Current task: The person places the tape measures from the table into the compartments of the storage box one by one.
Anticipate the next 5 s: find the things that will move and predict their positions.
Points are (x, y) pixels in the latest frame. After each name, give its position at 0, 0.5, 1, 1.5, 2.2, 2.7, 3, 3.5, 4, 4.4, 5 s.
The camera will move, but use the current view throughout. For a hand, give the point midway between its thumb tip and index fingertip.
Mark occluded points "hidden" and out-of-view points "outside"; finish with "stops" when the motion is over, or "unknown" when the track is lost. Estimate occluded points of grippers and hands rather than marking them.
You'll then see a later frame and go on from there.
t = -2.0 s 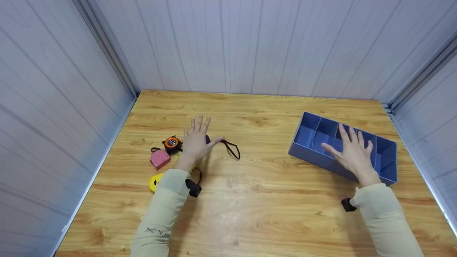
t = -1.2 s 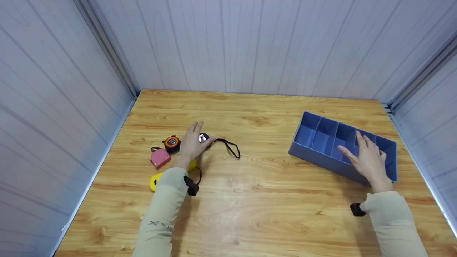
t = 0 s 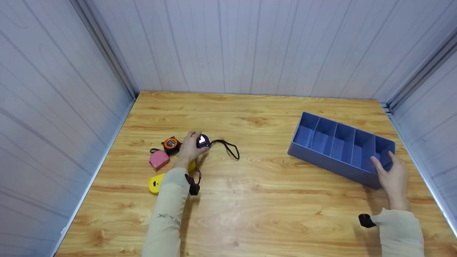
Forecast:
blue storage box with compartments: (342, 148) (342, 148) (342, 148) (342, 149) (343, 148) (343, 149) (339, 149) (330, 149) (318, 148) (311, 147) (302, 146)
right hand: (381, 153) (393, 159) (392, 165) (390, 168) (390, 172) (391, 173) (388, 172) (378, 170) (366, 166) (359, 164) (349, 161)

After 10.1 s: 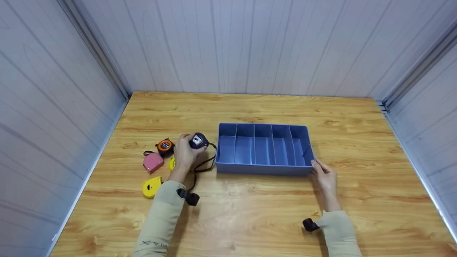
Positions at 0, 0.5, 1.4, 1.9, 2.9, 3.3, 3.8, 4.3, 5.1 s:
dark navy tape measure: (198, 141) (203, 143) (222, 150) (234, 151) (253, 150) (261, 146) (268, 143) (277, 140) (291, 139)
left hand: (199, 138) (203, 139) (223, 146) (235, 147) (255, 146) (262, 142) (270, 139) (278, 135) (292, 135)

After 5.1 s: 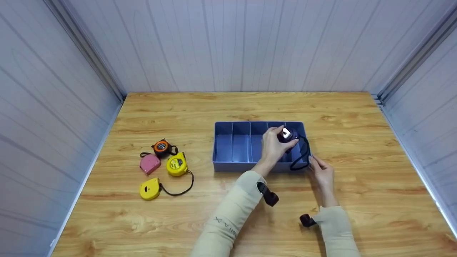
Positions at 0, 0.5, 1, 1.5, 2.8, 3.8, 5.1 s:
dark navy tape measure: (287, 136) (293, 136) (299, 136) (303, 139) (302, 144) (301, 145) (297, 143)
left hand: (288, 131) (294, 131) (299, 132) (304, 135) (302, 141) (299, 140) (280, 149)

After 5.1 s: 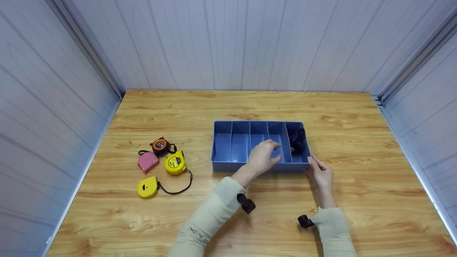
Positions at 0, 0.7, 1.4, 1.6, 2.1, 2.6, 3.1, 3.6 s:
left hand: (279, 150) (260, 146) (237, 139) (231, 138) (215, 141) (200, 148) (187, 154) (181, 158)

